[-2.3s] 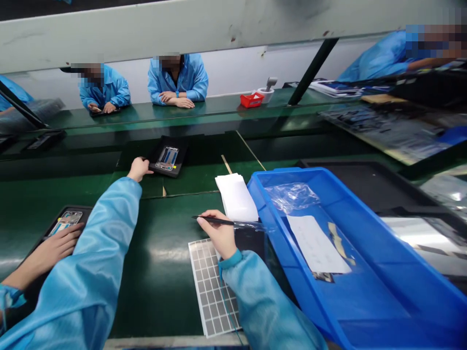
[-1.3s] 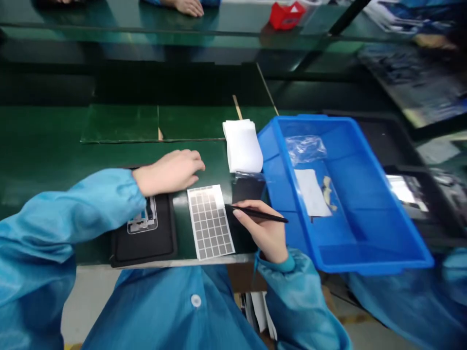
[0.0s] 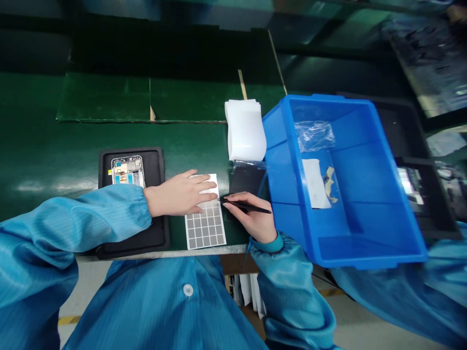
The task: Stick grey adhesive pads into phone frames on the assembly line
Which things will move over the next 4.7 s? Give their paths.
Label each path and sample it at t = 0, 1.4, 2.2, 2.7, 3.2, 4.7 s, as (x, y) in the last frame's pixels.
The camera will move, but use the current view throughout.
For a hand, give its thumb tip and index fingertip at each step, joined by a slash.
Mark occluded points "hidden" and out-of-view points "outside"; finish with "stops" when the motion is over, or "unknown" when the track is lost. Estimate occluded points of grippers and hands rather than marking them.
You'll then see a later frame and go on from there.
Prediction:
black tweezers: (246, 206) (226, 215) (167, 178) (148, 170) stops
small grey adhesive pad: hidden (192, 212) (136, 185) (123, 177) stops
left hand: (202, 210)/(216, 196) (190, 208)/(191, 211) (115, 180)/(115, 181) (116, 178)/(117, 181) (116, 178)/(117, 181) (116, 175)/(119, 170)
right hand: (226, 203)/(227, 200) (203, 215)/(209, 211) (143, 180)/(152, 181) (130, 173)/(137, 174) stops

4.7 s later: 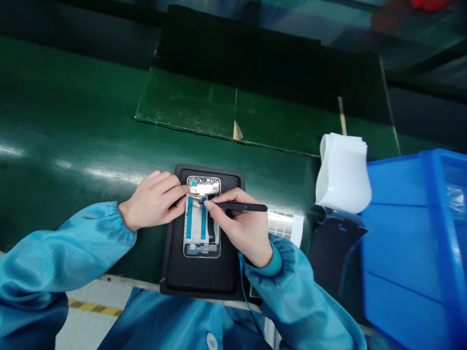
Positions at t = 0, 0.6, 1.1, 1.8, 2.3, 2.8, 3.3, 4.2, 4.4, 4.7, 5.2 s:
left hand: (186, 197)/(189, 191) (186, 197)/(189, 190) (185, 197)/(189, 191) (184, 197)/(188, 191) (185, 197)/(189, 191) (187, 200)/(190, 193) (189, 209)/(193, 203) (189, 210)/(196, 201) (187, 211)/(196, 203) (187, 211)/(193, 206) (185, 206)/(185, 202)

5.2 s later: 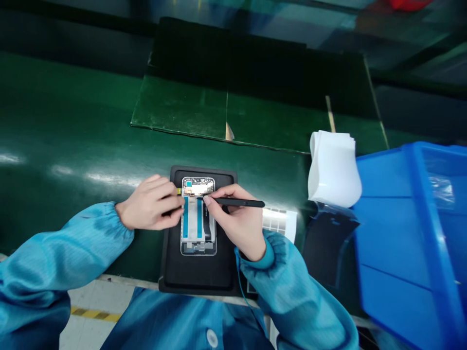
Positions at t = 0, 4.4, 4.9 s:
black tweezers: (231, 201) (281, 204) (281, 204)
right hand: (206, 198)/(212, 198) (264, 194)/(264, 195) (263, 194)/(263, 196)

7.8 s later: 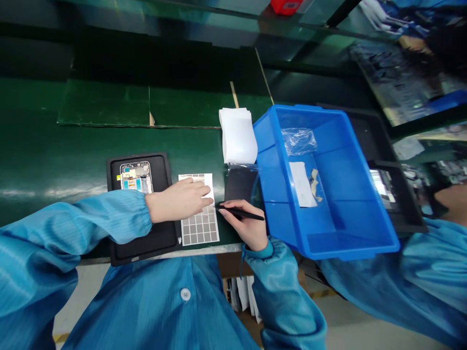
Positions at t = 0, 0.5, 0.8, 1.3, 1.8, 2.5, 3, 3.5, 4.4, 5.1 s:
black tweezers: (240, 212) (241, 213) (241, 213) (242, 213) (241, 220) (216, 217) (212, 209) (166, 176) (158, 174) (158, 175)
small grey adhesive pad: hidden hidden hidden hidden (204, 215) (182, 214) (178, 209) (134, 184) (129, 180) (129, 179)
left hand: (203, 207)/(208, 202) (203, 208)/(207, 202) (203, 208)/(207, 202) (203, 207)/(208, 203) (201, 209)/(203, 208) (177, 210)/(181, 215) (157, 192)/(164, 187) (121, 183)/(126, 180) (124, 184)/(129, 182) (124, 185)/(129, 182)
right hand: (222, 209)/(225, 207) (222, 209)/(225, 208) (222, 211)/(225, 208) (223, 210)/(226, 208) (217, 217)/(223, 215) (195, 218)/(200, 214) (191, 210)/(197, 208) (146, 180)/(153, 180) (139, 178)/(148, 178) (138, 179)/(147, 178)

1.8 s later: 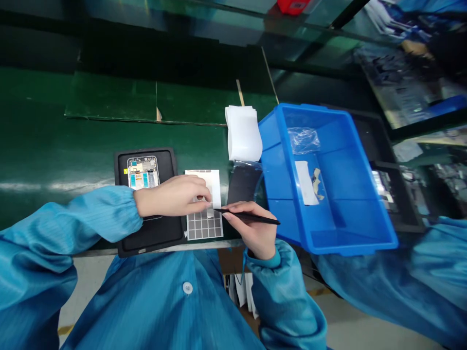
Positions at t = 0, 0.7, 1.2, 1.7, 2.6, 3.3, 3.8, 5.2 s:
black tweezers: (248, 216) (224, 212) (220, 205) (175, 171) (167, 168) (166, 169) (167, 170) (171, 167)
small grey adhesive pad: (211, 210) (190, 208) (185, 203) (143, 178) (137, 174) stops
left hand: (208, 204)/(210, 204) (184, 204)/(188, 210) (166, 186)/(172, 182) (129, 177)/(134, 174) (132, 178)/(136, 176) (132, 179)/(136, 177) (131, 179)/(136, 176) (136, 188)/(146, 181)
right hand: (224, 213)/(229, 211) (202, 213)/(208, 209) (198, 205)/(204, 203) (154, 174)/(161, 174) (147, 172)/(155, 173) (146, 173)/(154, 173) (147, 173)/(154, 173) (151, 168)/(158, 168)

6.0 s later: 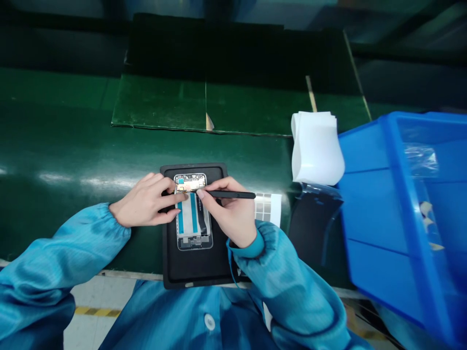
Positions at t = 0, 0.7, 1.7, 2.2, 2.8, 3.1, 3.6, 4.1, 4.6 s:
black tweezers: (225, 194) (219, 188) (267, 176) (267, 176) (262, 178) (263, 176) (270, 179) (452, 259) (340, 245)
black tray with phone frame: (197, 225) (195, 224) (66, 186) stops
black tray with phone frame: hidden hidden (265, 38) (265, 38) (265, 38) (265, 38) (234, 57) (185, 213) (189, 223)
left hand: (177, 207)/(184, 197) (165, 189)/(153, 195) unknown
right hand: (200, 191)/(207, 192) (197, 188)/(205, 188) (249, 171)/(251, 173) (249, 171)/(251, 173) (250, 171)/(251, 174) (250, 172)/(250, 175) (255, 172)/(255, 174) (362, 233)/(374, 223) (306, 234)/(307, 228)

